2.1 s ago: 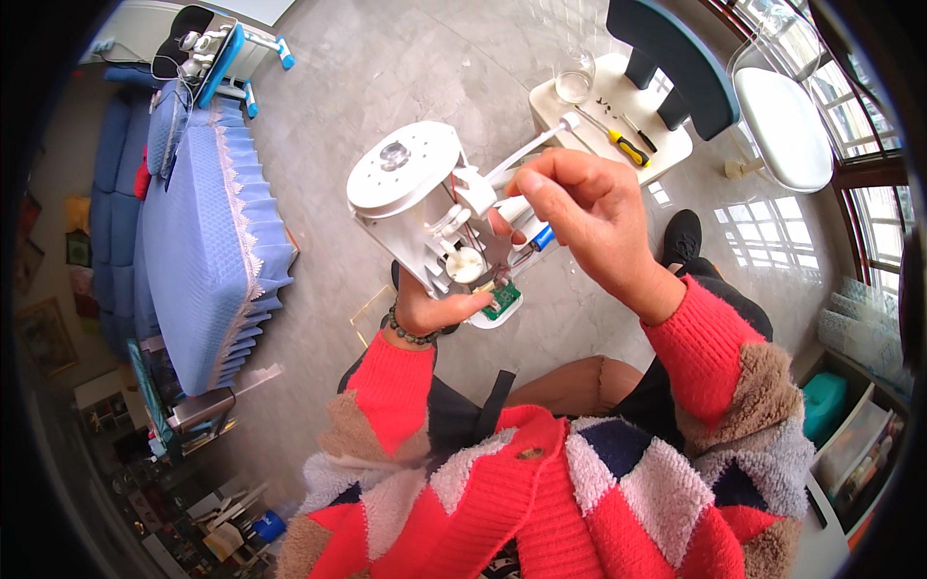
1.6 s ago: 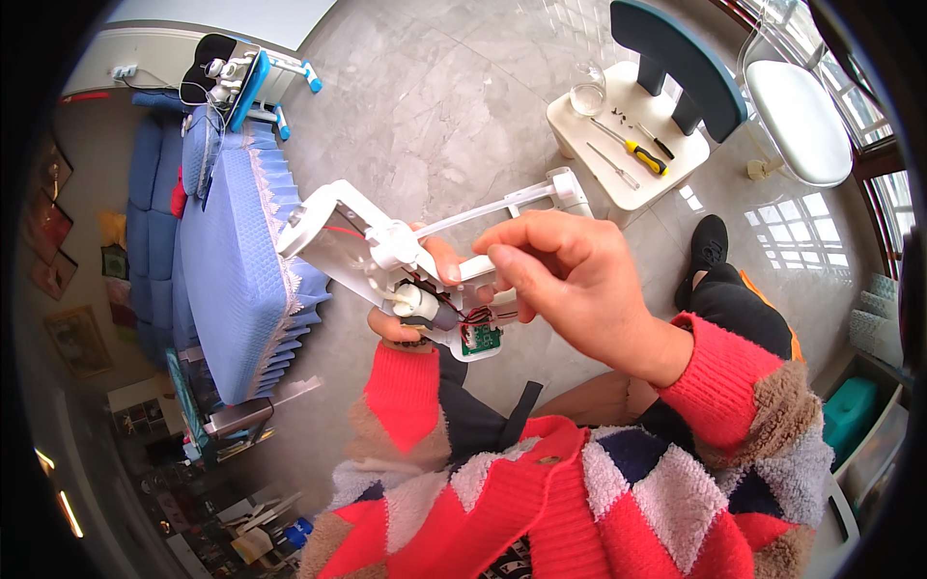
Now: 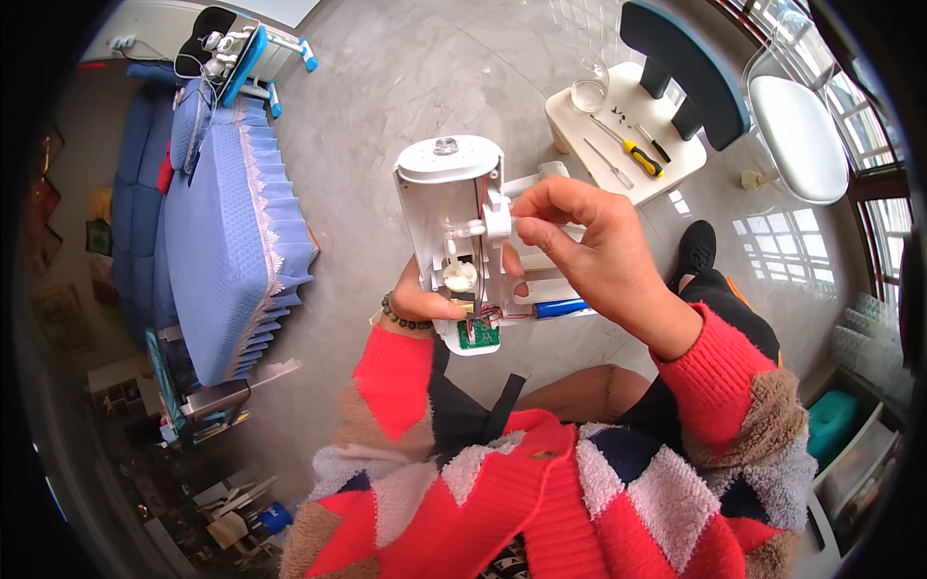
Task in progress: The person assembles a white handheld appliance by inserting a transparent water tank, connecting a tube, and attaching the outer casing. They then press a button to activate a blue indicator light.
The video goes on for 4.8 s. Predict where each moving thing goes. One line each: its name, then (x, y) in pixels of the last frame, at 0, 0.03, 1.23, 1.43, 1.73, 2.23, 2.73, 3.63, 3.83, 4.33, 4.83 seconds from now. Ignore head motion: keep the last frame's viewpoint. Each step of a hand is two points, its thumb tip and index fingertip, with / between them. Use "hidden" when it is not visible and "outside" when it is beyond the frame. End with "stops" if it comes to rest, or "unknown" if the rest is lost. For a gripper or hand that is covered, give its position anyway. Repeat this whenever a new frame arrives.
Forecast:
white sprayer body with exposed motor, battery and tube: (466, 261) (469, 260) (504, 241) (506, 241) (499, 245) (449, 279) (427, 295) (422, 292) (423, 292) (405, 284) (429, 288)
left hand: (456, 313)/(504, 217) (461, 312)/(507, 220) (497, 301)/(506, 204) (498, 298)/(505, 203) (489, 305)/(510, 227) (436, 332)/(487, 238) (394, 328)/(450, 259) (402, 322)/(474, 242) (404, 322)/(478, 239) (405, 320)/(484, 231) (397, 304)/(476, 204)
right hand: (522, 228)/(524, 225) (522, 225)/(523, 219) (540, 221)/(530, 206) (539, 222)/(531, 208) (539, 223)/(528, 201) (498, 250)/(498, 239) (484, 258)/(490, 246) (482, 271)/(489, 267) (481, 269)/(490, 267) (495, 246)/(525, 254) (517, 225)/(513, 213)

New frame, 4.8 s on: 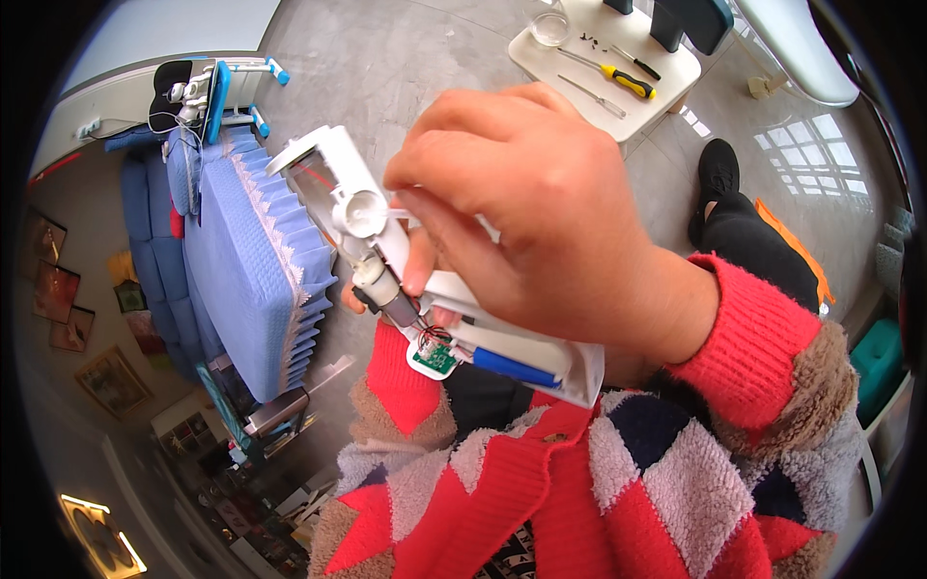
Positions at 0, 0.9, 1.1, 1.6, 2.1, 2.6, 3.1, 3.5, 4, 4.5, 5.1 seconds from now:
white sprayer body with exposed motor, battery and tube: (398, 282) (451, 207) (456, 202) (460, 197) (468, 204) (472, 193) (470, 200) (475, 200) (401, 247) (371, 292) (359, 312)
left hand: (372, 305)/(428, 182) (466, 263)/(461, 176) (480, 263)/(463, 167) (475, 264)/(475, 176) (486, 266)/(484, 181) (493, 259)/(479, 173) (489, 268)/(469, 168) (493, 267)/(459, 165) (371, 295)/(396, 164) (331, 315)/(342, 190) (330, 323)/(327, 213)
right hand: (439, 202)/(420, 193) (490, 171)/(477, 164) (498, 170)/(483, 167) (485, 166)/(485, 170) (484, 172)/(487, 171) (485, 156)/(491, 168) (479, 170)/(484, 177) (477, 173)/(474, 172) (516, 80)/(489, 81) (518, 71)/(490, 100) (499, 97)/(480, 124)

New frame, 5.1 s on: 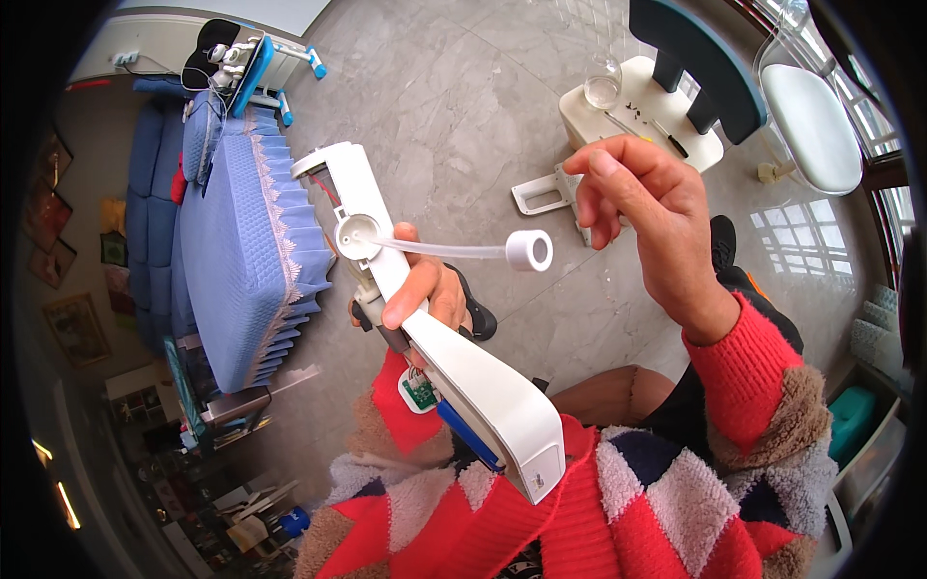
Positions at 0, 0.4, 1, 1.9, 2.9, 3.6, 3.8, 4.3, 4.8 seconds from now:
white sprayer body with exposed motor, battery and tube: (408, 318) (406, 319) (423, 287) (427, 295) (423, 294) (428, 277) stops
left hand: (366, 324)/(405, 213) (359, 316)/(402, 216) (379, 293)/(426, 189) (376, 314)/(443, 211) (374, 328)/(434, 207) (381, 311)/(438, 197) stops
right hand: (597, 156)/(568, 173) (585, 164)/(554, 181) (549, 246)/(514, 199) (533, 330)/(515, 289) (539, 314)/(524, 269) (541, 275)/(531, 249) (540, 273)/(531, 247) (547, 271)/(530, 243) (562, 237)/(531, 216)

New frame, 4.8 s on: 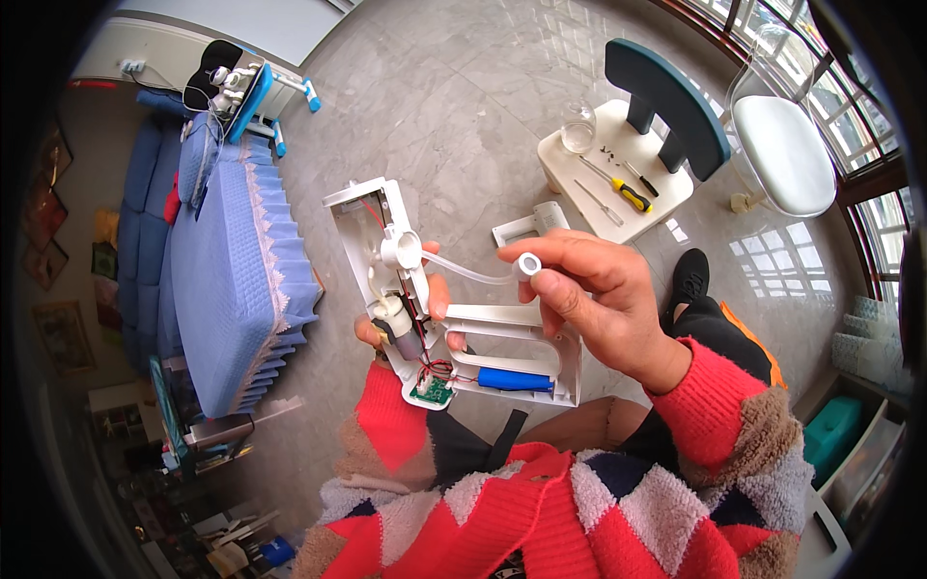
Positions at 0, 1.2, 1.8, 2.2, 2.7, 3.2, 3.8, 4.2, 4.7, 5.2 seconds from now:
white sprayer body with exposed motor, battery and tube: (416, 311) (405, 314) (407, 315) (395, 317) (395, 321) (435, 272) (446, 279) (437, 288) (441, 281) (454, 256)
left hand: (370, 342)/(430, 241) (365, 347)/(415, 238) (363, 347)/(416, 240) (359, 350)/(408, 239) (355, 348)/(409, 240) (382, 281)/(433, 215) (394, 305)/(430, 208) (390, 317)/(414, 212) (390, 312)/(423, 209) (436, 254)/(449, 217)
right hand: (532, 279)/(506, 261) (543, 237)/(513, 242) (541, 236)/(517, 264) (536, 254)/(514, 270) (523, 295)/(496, 293) (519, 274)/(514, 247) (501, 354)/(506, 288) (506, 366)/(501, 306) (509, 361)/(502, 296) (558, 210)/(559, 203)

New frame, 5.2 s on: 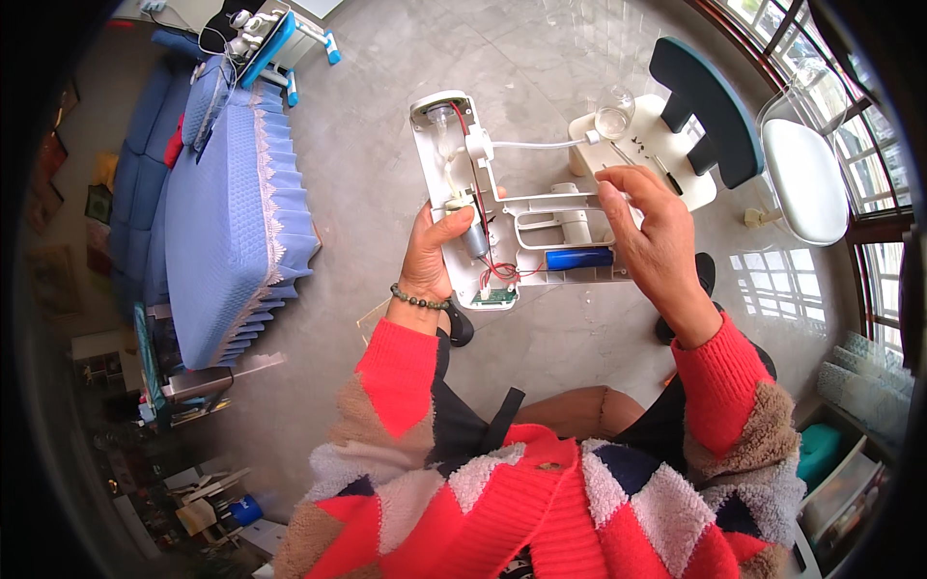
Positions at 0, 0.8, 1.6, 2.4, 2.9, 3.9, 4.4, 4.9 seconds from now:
white sprayer body with exposed motor, battery and tube: (485, 217) (484, 236) (526, 279) (518, 276) (519, 274) (504, 220) (507, 214) (510, 214)
left hand: (465, 213)/(480, 178) (472, 290)/(496, 204) (459, 268)/(503, 240) (446, 266)/(501, 240) (450, 261)/(499, 231) (506, 218)/(502, 195) (524, 214)/(512, 190) (529, 221)/(513, 187)
right hand: (605, 186)/(603, 180) (534, 309)/(509, 262) (507, 365)/(491, 291) (508, 361)/(502, 283) (511, 359)/(500, 283) (540, 269)/(534, 225) (529, 279)/(526, 229) (538, 271)/(526, 231)

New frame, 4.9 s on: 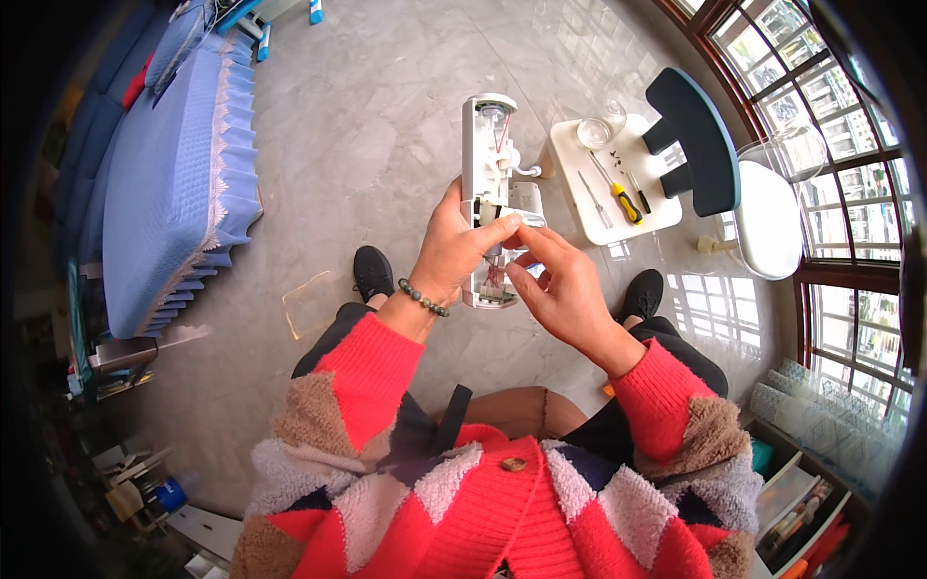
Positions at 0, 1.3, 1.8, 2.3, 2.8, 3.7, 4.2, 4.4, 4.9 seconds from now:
white sprayer body with exposed motor, battery and tube: (495, 206) (520, 239) (491, 217) (435, 180) (401, 174) (388, 211) (360, 175) (340, 164) (473, 167)
white casing half with handle: (527, 200) (527, 200) (527, 200) (527, 200) (527, 200) (507, 222) (533, 225) (578, 202) (526, 246)
left hand: (517, 216)/(500, 178) (539, 269)/(521, 209) (494, 215)/(486, 186) (399, 158)/(408, 143) (351, 156)/(371, 138) (346, 198)/(386, 191) (325, 166)/(340, 151) (310, 161)/(326, 141) (471, 196)/(480, 175)
right hand: (516, 268)/(510, 225) (532, 186)/(530, 198) (587, 149)/(577, 146) (661, 148)/(650, 144) (547, 253)/(556, 254) (522, 251)/(545, 237) (550, 253)/(569, 232) (602, 248)/(627, 213) (621, 229)/(579, 178)

